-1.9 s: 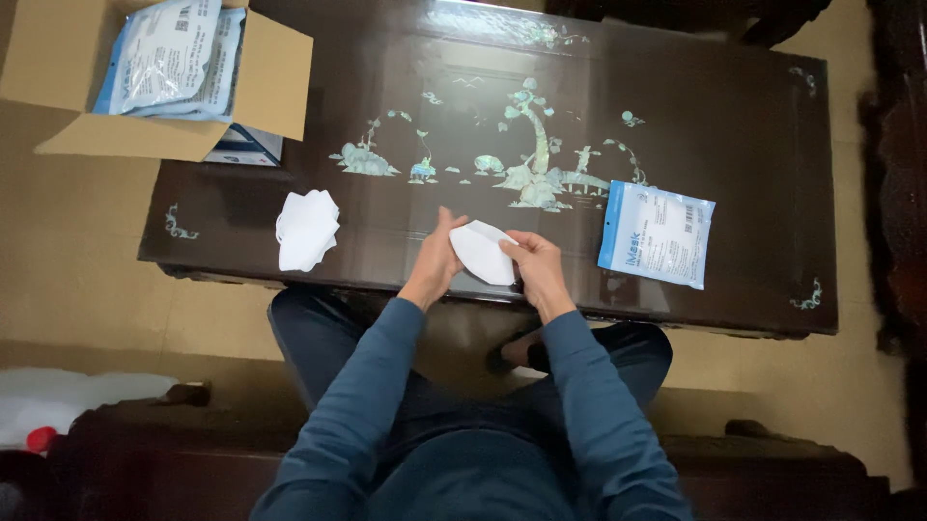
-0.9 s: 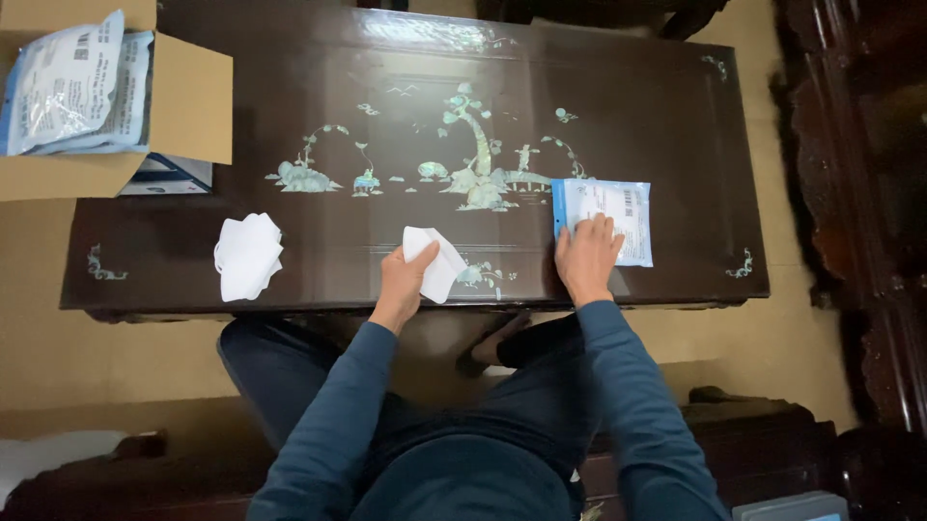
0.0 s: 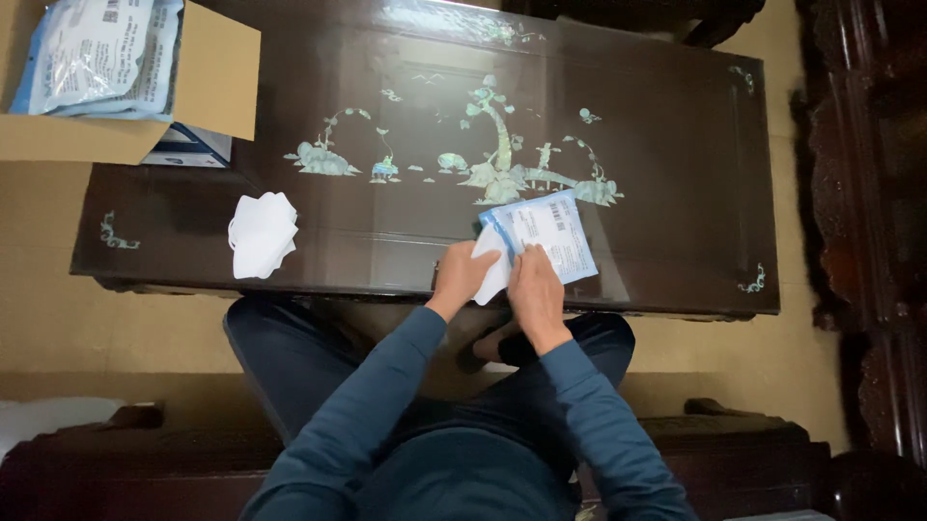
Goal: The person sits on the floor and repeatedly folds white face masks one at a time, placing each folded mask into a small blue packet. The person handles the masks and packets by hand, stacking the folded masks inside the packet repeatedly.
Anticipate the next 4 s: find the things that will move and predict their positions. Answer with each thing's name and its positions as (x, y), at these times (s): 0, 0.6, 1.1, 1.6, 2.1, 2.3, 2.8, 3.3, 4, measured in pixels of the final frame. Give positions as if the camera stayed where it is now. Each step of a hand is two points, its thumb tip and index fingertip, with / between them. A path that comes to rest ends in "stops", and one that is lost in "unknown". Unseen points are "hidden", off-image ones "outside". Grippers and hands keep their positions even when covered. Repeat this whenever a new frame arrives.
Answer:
blue and white mask packet: (539, 243) (521, 242) (497, 252) (492, 254) (469, 235) (469, 230) (503, 216) (476, 236) (573, 225)
left hand: (497, 252)/(485, 255) (504, 221)/(513, 233) (492, 245)/(483, 243) (491, 246)/(487, 253) (467, 252)/(456, 221) (471, 255)/(462, 231) (471, 225)/(409, 174) (461, 226)/(452, 192) (412, 235)/(403, 215)
right hand: (519, 256)/(526, 253) (497, 265)/(503, 267) (529, 240)/(533, 232) (513, 243)/(518, 240) (495, 245)/(522, 214) (477, 263)/(477, 240) (504, 249)/(506, 247) (469, 288)/(474, 244) (571, 247)/(572, 218)

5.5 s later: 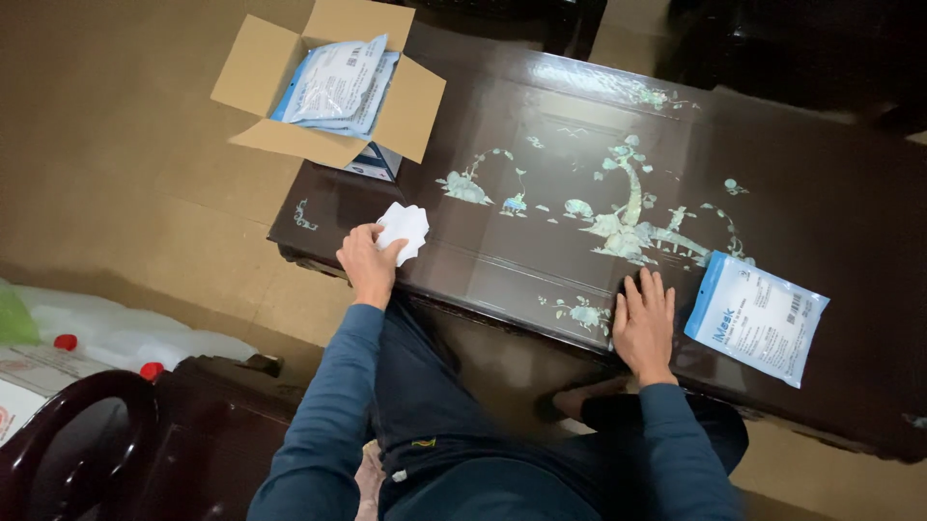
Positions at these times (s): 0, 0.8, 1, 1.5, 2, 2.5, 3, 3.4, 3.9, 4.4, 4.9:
blue and white mask packet: (756, 318) (756, 318) (756, 318) (756, 318) (756, 318) (754, 314) (715, 302) (644, 291) (629, 287) (598, 293) (583, 281)
white face mask: (401, 232) (558, 268) (576, 259) (576, 255) (558, 276) (557, 281) (578, 296) (582, 303) (592, 302) hidden hidden
left hand: (407, 245)/(380, 233) (545, 240)/(539, 244) (559, 270)/(554, 268) (561, 275)/(562, 269) (519, 235)/(561, 256) (571, 273)/(557, 274) (587, 286)/(581, 287) (591, 294)/(582, 294) (603, 266)/(612, 283) (591, 292)/(583, 289) (579, 290)/(551, 246)
right hand: (619, 296)/(627, 279) (558, 281)/(560, 280) (572, 268)/(574, 277) (570, 278)/(573, 275) (575, 277)/(585, 273) (705, 299)/(737, 297) (675, 306)/(676, 314) (618, 304)/(622, 302) (598, 305)/(602, 305) (640, 300)/(656, 290) (611, 299)/(655, 272)

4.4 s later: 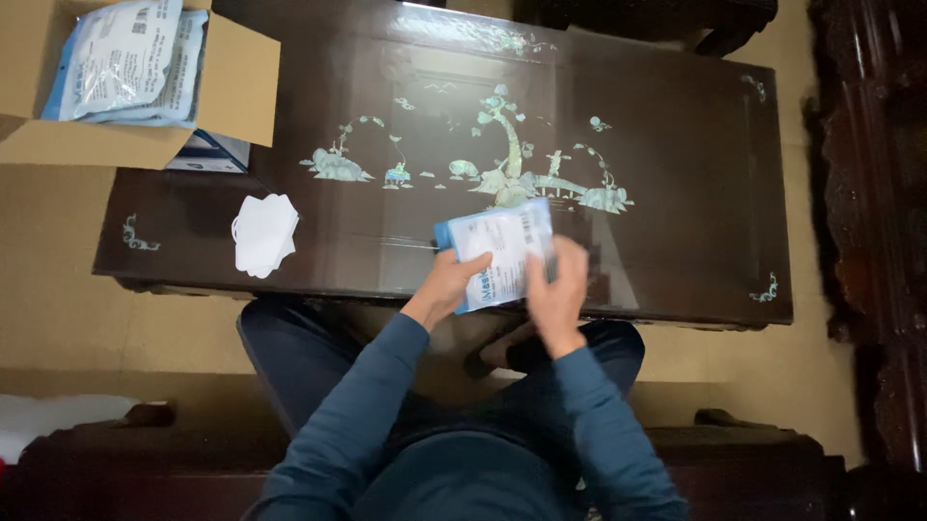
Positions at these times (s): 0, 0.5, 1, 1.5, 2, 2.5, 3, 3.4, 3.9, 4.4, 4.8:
blue and white mask packet: (495, 256) (479, 247) (481, 239) (506, 211) (492, 245) (621, 236) (629, 238) stops
white face mask: (265, 236) (265, 236) (265, 236) (265, 236) (265, 236) (265, 236) (265, 236) (265, 236) (261, 232) (391, 250) (471, 218)
left hand: (489, 256)/(482, 253) (478, 256)/(442, 217) (474, 243)/(428, 207) (463, 216)/(432, 193) (460, 247)/(464, 220) (405, 237)/(392, 215) (404, 239)/(389, 217) (264, 243)/(230, 231) (265, 246)/(242, 251) (364, 235)/(362, 230) (462, 234)/(454, 232)
right hand: (535, 254)/(547, 241) (510, 257)/(544, 222) (480, 287)/(497, 239) (513, 249)/(511, 231) (484, 257)/(487, 233) (613, 247)/(619, 224) (528, 248)/(533, 227) (505, 248)/(511, 230) (504, 250)/(513, 232) (492, 242)/(493, 219) (479, 235)/(481, 237)

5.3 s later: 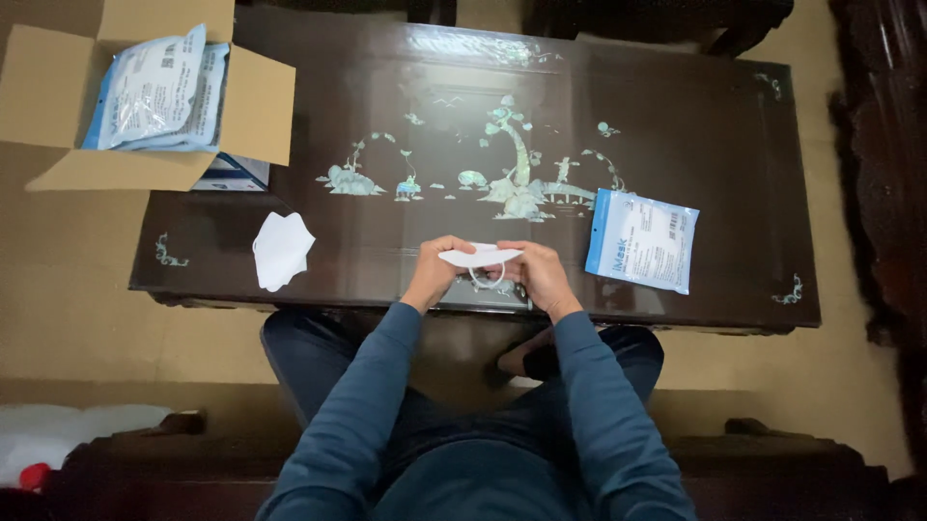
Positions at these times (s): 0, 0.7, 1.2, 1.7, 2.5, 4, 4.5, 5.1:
blue and white mask packet: (642, 242) (642, 242) (648, 240) (650, 242) (548, 246) (500, 252) (494, 258) (510, 256)
white face mask: (481, 256) (467, 254) (469, 257) (472, 261) (507, 262) hidden hidden hidden
left hand: (480, 265)/(479, 250) (479, 244)/(471, 240) (484, 245)/(473, 247) (489, 251)/(476, 252) (518, 257)/(504, 249) (486, 250)/(452, 231) (474, 253)/(434, 217) (501, 245)/(488, 226)
right hand: (506, 254)/(497, 242) (489, 248)/(494, 245) (596, 243)/(628, 232) (611, 245)/(621, 243) (529, 267)/(534, 267) (516, 258)/(549, 229) (475, 308)/(500, 251) (512, 256)/(520, 242)

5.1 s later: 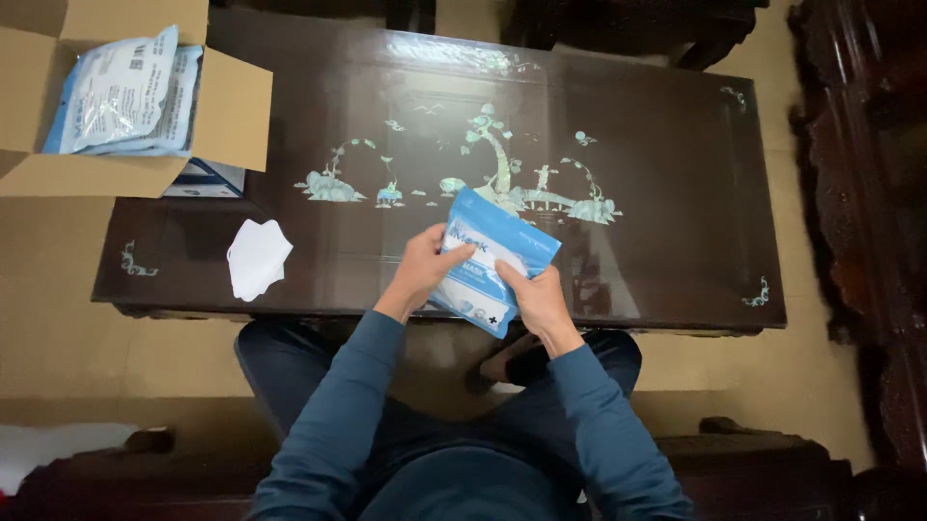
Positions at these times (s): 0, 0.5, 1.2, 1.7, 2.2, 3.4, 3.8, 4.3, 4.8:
blue and white mask packet: (490, 262) (489, 257) (557, 245) (615, 245) stops
white face mask: (258, 259) (258, 259) (258, 259) (258, 259) (259, 246) (256, 255) (298, 255) (473, 240) (468, 268)
left hand: (481, 251)/(468, 232) (462, 241)/(454, 211) (410, 255)/(390, 230) (406, 254)/(391, 234) (272, 247)/(251, 235) (271, 265)/(217, 238) (289, 251)/(285, 247) (458, 255)/(450, 250) (458, 270)/(458, 256)
right hand: (492, 262)/(499, 248) (456, 325)/(464, 274) (552, 255)/(556, 228) (585, 249)/(604, 225) (491, 267)/(501, 243) (491, 265)/(500, 244) (496, 257)/(505, 234) (474, 255)/(475, 254) (481, 265)/(476, 257)

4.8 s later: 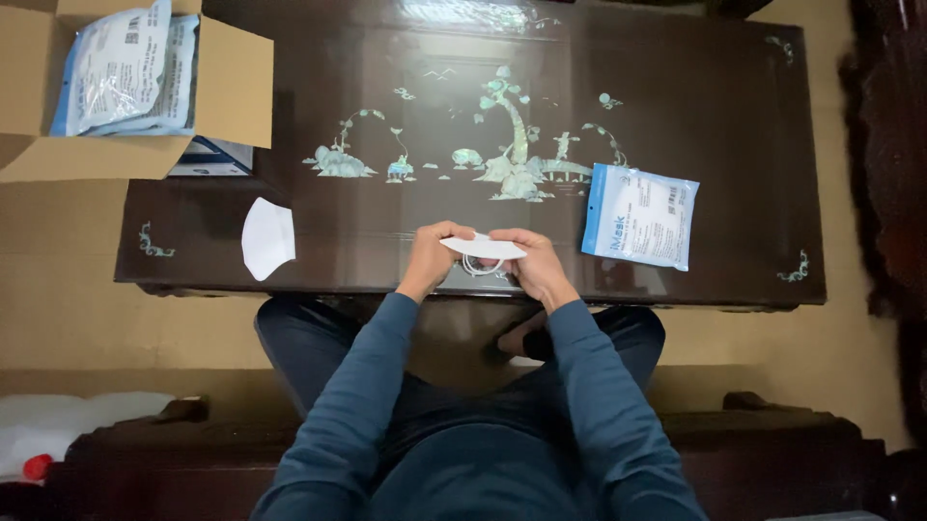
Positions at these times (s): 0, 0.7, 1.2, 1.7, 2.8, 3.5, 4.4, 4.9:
blue and white mask packet: (640, 217) (640, 217) (640, 216) (563, 228) (523, 239) (516, 249) (505, 236) (533, 219)
white face mask: (484, 247) (467, 240) (469, 247) (511, 243) hidden hidden hidden hidden
left hand: (473, 249)/(473, 235) (475, 226)/(469, 227) (472, 232)/(468, 234) (522, 233)/(515, 235) (523, 231)/(522, 246) (499, 239)/(494, 241) (492, 239)/(447, 200) (503, 234)/(464, 181)
right hand: (497, 243)/(492, 235) (486, 235)/(491, 230) (593, 222)/(621, 214) (539, 256)/(541, 246) (502, 267)/(506, 266) (535, 246)/(542, 236) (486, 287)/(510, 224) (532, 237)/(536, 243)

